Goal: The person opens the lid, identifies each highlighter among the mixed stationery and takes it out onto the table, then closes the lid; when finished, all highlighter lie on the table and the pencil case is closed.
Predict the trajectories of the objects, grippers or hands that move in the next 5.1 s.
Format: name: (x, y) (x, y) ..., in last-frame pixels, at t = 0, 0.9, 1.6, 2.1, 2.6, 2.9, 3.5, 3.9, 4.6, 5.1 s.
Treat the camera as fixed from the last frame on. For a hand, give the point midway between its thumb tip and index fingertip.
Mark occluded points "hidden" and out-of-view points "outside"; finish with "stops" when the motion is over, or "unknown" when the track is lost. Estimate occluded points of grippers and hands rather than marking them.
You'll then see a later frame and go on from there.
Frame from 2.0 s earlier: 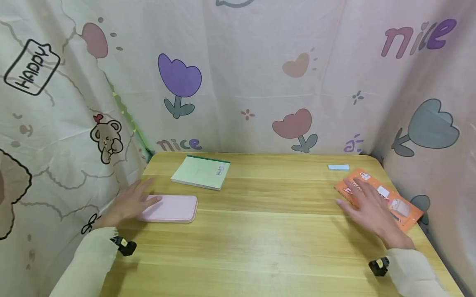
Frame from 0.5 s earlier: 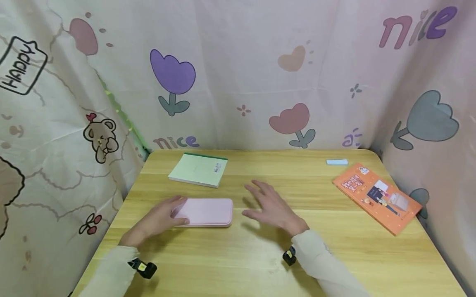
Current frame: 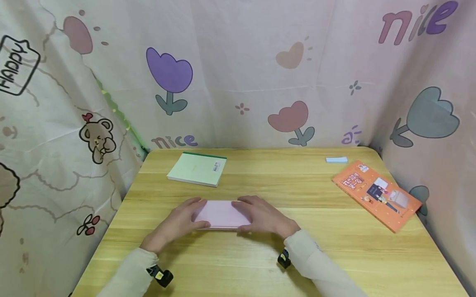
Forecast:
pink pencil case: (222, 214) (265, 200) (266, 179) (266, 176) stops
coral-capped highlighter: hidden hidden hidden hidden hidden hidden hidden hidden (258, 171) (246, 170)
left hand: (202, 213) (247, 200) (251, 181) (252, 179) (252, 179) (252, 176) (243, 154) (236, 149) (244, 177) (235, 173)
right hand: (230, 218) (276, 203) (276, 181) (276, 176) (277, 178) (278, 177) (280, 177) (275, 178) stops

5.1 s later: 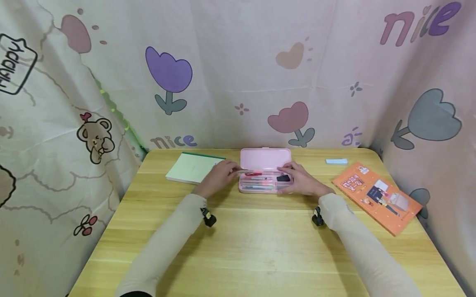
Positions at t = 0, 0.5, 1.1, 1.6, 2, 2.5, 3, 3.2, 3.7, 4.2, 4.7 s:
coral-capped highlighter: (245, 171) (219, 194) (220, 202) stops
pink highlighter: hidden hidden hidden hidden hidden hidden (259, 177) (260, 177) (252, 178) (224, 206) (221, 213)
left hand: (234, 173) (206, 196) (205, 205) (205, 205) (210, 199) (235, 183) (245, 180) (246, 180) (235, 179) (208, 210) (205, 216)

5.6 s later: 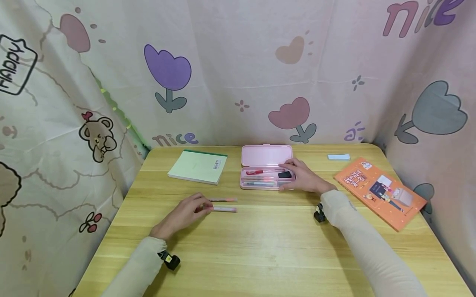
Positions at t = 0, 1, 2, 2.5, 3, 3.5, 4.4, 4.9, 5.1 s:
orange highlighter: hidden hidden (264, 174) (251, 177) (229, 206) (223, 218) (219, 220) (220, 220) (225, 220)
left hand: (206, 212) (232, 178) (246, 179) (236, 179) (211, 207) (205, 221) (203, 223) (204, 223) (204, 214)

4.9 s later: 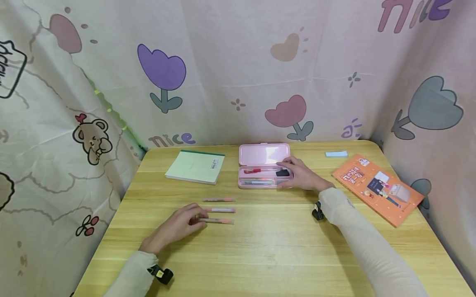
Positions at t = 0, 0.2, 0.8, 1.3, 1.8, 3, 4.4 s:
green highlighter: hidden hidden (259, 183) (259, 183) (260, 182) (262, 180) (269, 197)
left hand: (201, 224) (201, 214) (226, 178) (241, 183) (243, 183) (245, 179) (251, 199)

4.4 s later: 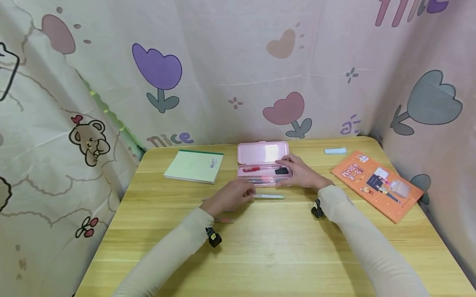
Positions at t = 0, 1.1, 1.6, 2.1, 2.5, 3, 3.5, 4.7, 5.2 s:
grey-purple highlighter: (259, 181) (259, 181) (259, 181) (259, 181) (259, 181) (259, 180) (261, 179) (269, 207) (270, 207)
left hand: (250, 198) (251, 199) (247, 185) (244, 185) (242, 185) (244, 185) (243, 186) (254, 211) (256, 210)

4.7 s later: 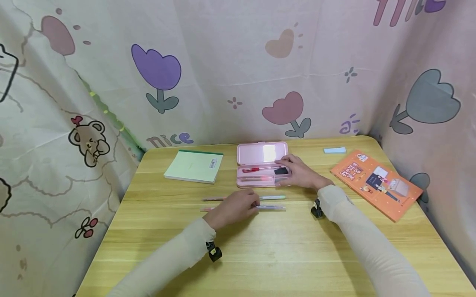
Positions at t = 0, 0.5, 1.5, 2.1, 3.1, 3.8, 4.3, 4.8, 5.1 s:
peach-pink highlighter: (257, 178) (257, 178) (257, 178) (257, 178) (257, 178) (258, 179) (265, 193) (271, 217) (271, 216)
left hand: (254, 211) (256, 210) (255, 205) (240, 182) (240, 182) (240, 184) (246, 197) (253, 218) (253, 220)

